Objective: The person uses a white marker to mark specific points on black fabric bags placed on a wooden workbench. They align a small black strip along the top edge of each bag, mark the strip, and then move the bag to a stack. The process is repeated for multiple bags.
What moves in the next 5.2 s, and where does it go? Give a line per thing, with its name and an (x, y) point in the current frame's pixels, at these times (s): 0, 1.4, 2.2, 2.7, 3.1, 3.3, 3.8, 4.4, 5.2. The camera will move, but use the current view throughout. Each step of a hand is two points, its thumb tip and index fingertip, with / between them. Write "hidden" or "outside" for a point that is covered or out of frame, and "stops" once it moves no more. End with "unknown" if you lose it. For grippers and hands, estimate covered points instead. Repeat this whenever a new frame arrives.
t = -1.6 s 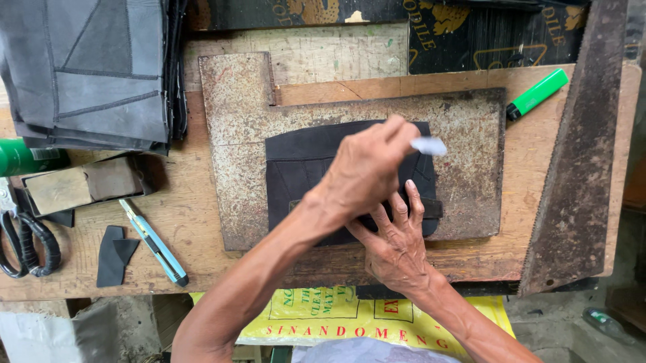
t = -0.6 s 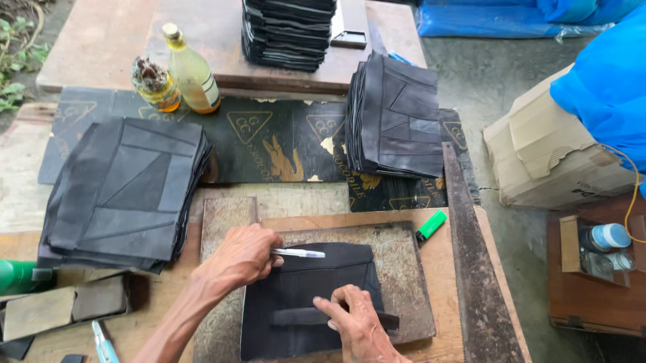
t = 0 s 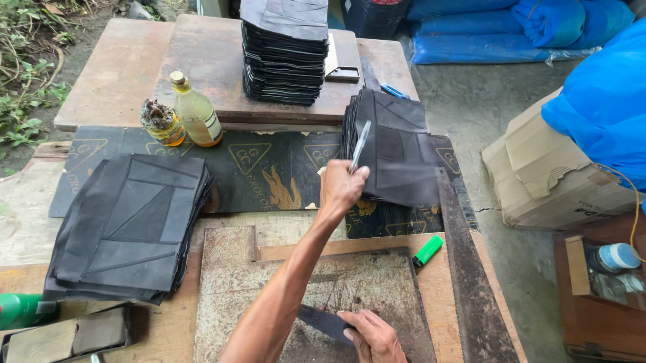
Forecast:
white marker pen: (359, 147) (66, 256) (110, 214) (254, 239) (318, 321) (311, 296) (290, 250) stops
black template strip: (333, 326) (342, 334) (388, 298) (383, 281) (322, 347) (317, 313) (319, 270) stops
black patchwork bag panel: (402, 149) (402, 193) stops
black patchwork bag panel: (129, 220) (129, 220) (262, 252) (306, 288) (311, 302) stops
left hand: (364, 166)/(360, 182) (109, 276)/(58, 278) (172, 242)/(165, 243) (255, 260)/(248, 262) (291, 326)/(301, 315) (281, 309)/(296, 305) (281, 267)/(283, 262) stops
right hand: (351, 330)/(345, 314) (352, 332)/(349, 316) (398, 306)/(401, 291) (393, 284)/(391, 269) (346, 341)/(337, 332) (346, 313)/(339, 300) (373, 263)/(364, 258) (370, 268)/(364, 260) (371, 270)/(365, 263)

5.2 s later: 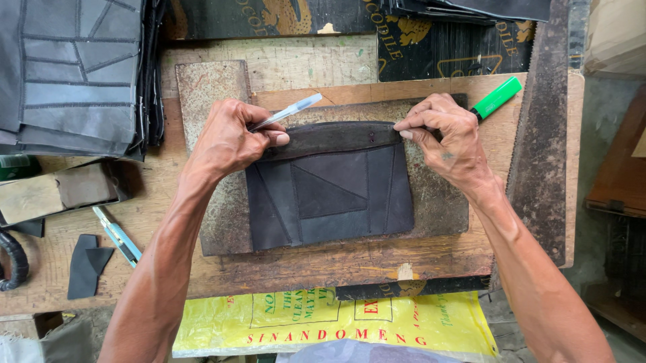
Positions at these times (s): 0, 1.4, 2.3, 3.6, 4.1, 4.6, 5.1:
white marker pen: (288, 112) (273, 123) (279, 123) (279, 126) stops
black template strip: (332, 139) (321, 146) stops
left hand: (280, 136)/(281, 128) (252, 153)/(258, 145) (239, 148)/(257, 144) (243, 150)/(250, 150) (248, 149)/(253, 147) stops
right hand: (406, 133)/(399, 125) (396, 138)/(399, 132) (396, 139)/(401, 136) (398, 139)/(392, 135) (392, 139)/(393, 133) (399, 140)/(372, 134) (377, 167)/(360, 135)

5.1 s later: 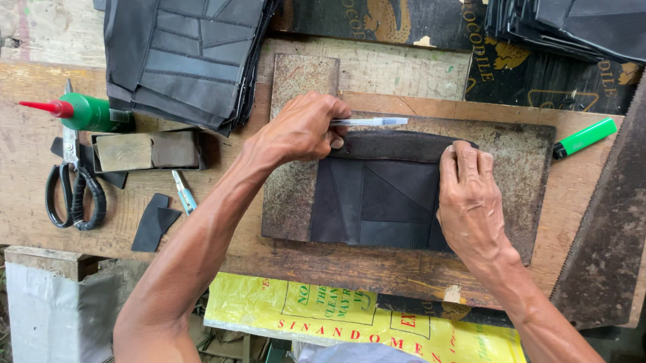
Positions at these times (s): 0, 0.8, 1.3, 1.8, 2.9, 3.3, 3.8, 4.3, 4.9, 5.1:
white marker pen: (367, 122) (359, 108) (463, 19) (517, 108) (530, 110) (451, 115) (357, 118) (310, 130) (304, 121) (368, 117)
left hand: (326, 137)/(337, 136) (343, 138)/(329, 122) (458, 55)/(455, 64) (508, 140)/(495, 135) (496, 133)/(527, 114) (450, 131)/(458, 128) (377, 131)/(381, 125) (333, 141)/(339, 135) (313, 139)/(325, 128) (352, 136)/(354, 126)
right hand: (457, 181)/(449, 146) (424, 187)/(390, 141) (416, 187)/(382, 146) (401, 182)/(386, 140) (399, 186)/(389, 146) (401, 194)/(387, 154) (397, 192)/(375, 146) (401, 192)/(362, 149) stops

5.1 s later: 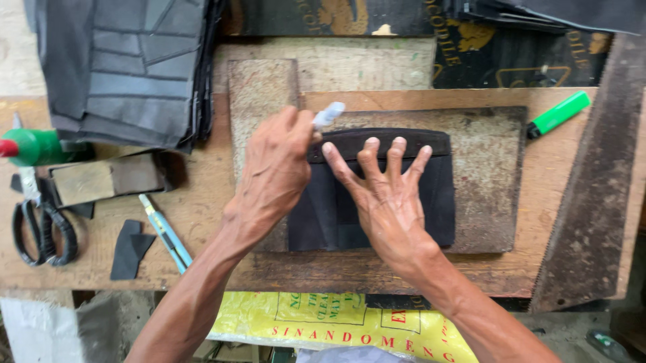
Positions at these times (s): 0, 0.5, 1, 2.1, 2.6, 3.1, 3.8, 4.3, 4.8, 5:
white marker pen: (325, 117) (458, 108) (235, 157) (260, 135) (277, 128) (288, 107) (435, 104) (436, 124) (214, 154) (236, 148)
black template strip: (376, 145) (370, 149) (362, 151) (367, 149) (370, 148) (371, 147) (364, 150) (364, 153) (371, 218) (376, 216)
left hand: (311, 138)/(311, 128) (444, 109)/(467, 104) (263, 152)/(264, 149) (287, 152)/(293, 148) (301, 147)/(301, 144) (313, 133)/(315, 127) (427, 140)/(425, 130) (422, 152)/(427, 143) (258, 152)/(263, 149) (274, 150)/(280, 149)
right hand: (371, 186)/(328, 147) (362, 186)/(336, 149) (365, 188)/(321, 153) (366, 190)/(322, 153) (366, 189)/(322, 151) (367, 189)/(326, 149) (352, 193)/(341, 149) (356, 183)/(357, 159) (380, 235)/(352, 214) (386, 236)/(358, 212)

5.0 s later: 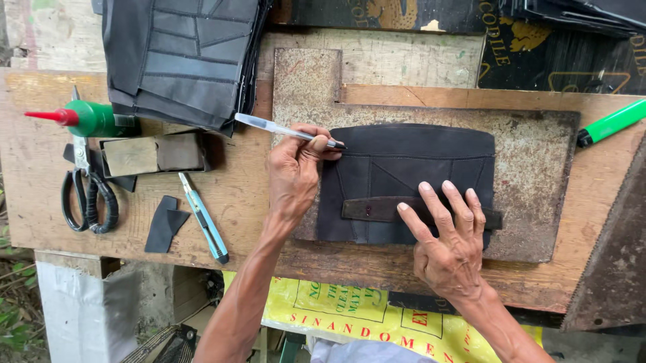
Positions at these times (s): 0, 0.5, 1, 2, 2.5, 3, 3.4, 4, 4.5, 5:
white marker pen: (289, 132) (303, 132) (345, 137) (434, 108) (464, 108) (453, 102) (489, 105) (311, 11) (361, 100) outside
black template strip: (420, 213) (420, 213) (421, 211) (424, 210) (424, 210) (425, 208) (422, 210) (422, 203) (416, 206) (400, 225)
black patchwork bag panel: (407, 185) (407, 185) (407, 185) (407, 185) (407, 185) (407, 185) (407, 185) (407, 185) (401, 181) outside
left hand: (325, 137)/(330, 136) (337, 138)/(341, 138) (352, 146)/(360, 138) (457, 132)/(460, 130) (465, 136)/(468, 131) (468, 131)/(466, 126) (473, 138)/(477, 129) (336, 77)/(351, 67) (346, 129)/(337, 119) outside
right hand: (429, 233)/(402, 206) (430, 234)/(400, 206) (425, 234)/(403, 205) (424, 235)/(403, 204) (424, 235)/(403, 203) (425, 235)/(404, 202) (425, 237)/(403, 203) (428, 229)/(404, 199) (423, 223)/(404, 201) (423, 226)/(421, 216)

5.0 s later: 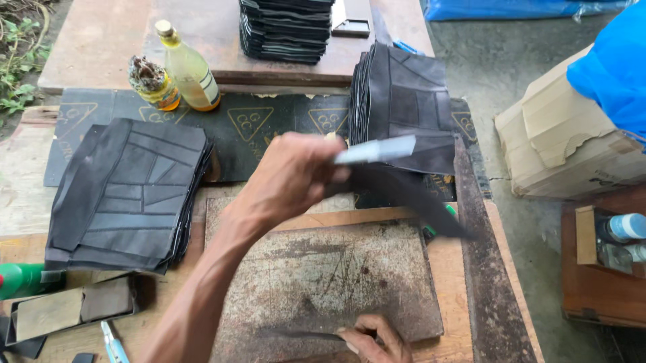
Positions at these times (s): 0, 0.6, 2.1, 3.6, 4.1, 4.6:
white marker pen: (371, 151) (374, 108) outside (297, 232) stops
black template strip: (328, 336) (346, 321) (341, 285) (323, 252) stops
black patchwork bag panel: (404, 192) (410, 120) (408, 174) stops
black patchwork bag panel: (129, 192) (129, 192) (99, 191) (329, 284) stops
left hand: (336, 170)/(324, 172) (382, 134)/(374, 150) (28, 250)/(8, 259) (287, 248)/(290, 242) (293, 248)/(295, 241) (293, 250)/(295, 243)
right hand: (346, 334)/(341, 323) (358, 327)/(357, 310) (351, 293)/(352, 273) (395, 249)/(388, 244) (390, 252)/(379, 246) (390, 253)/(380, 249)

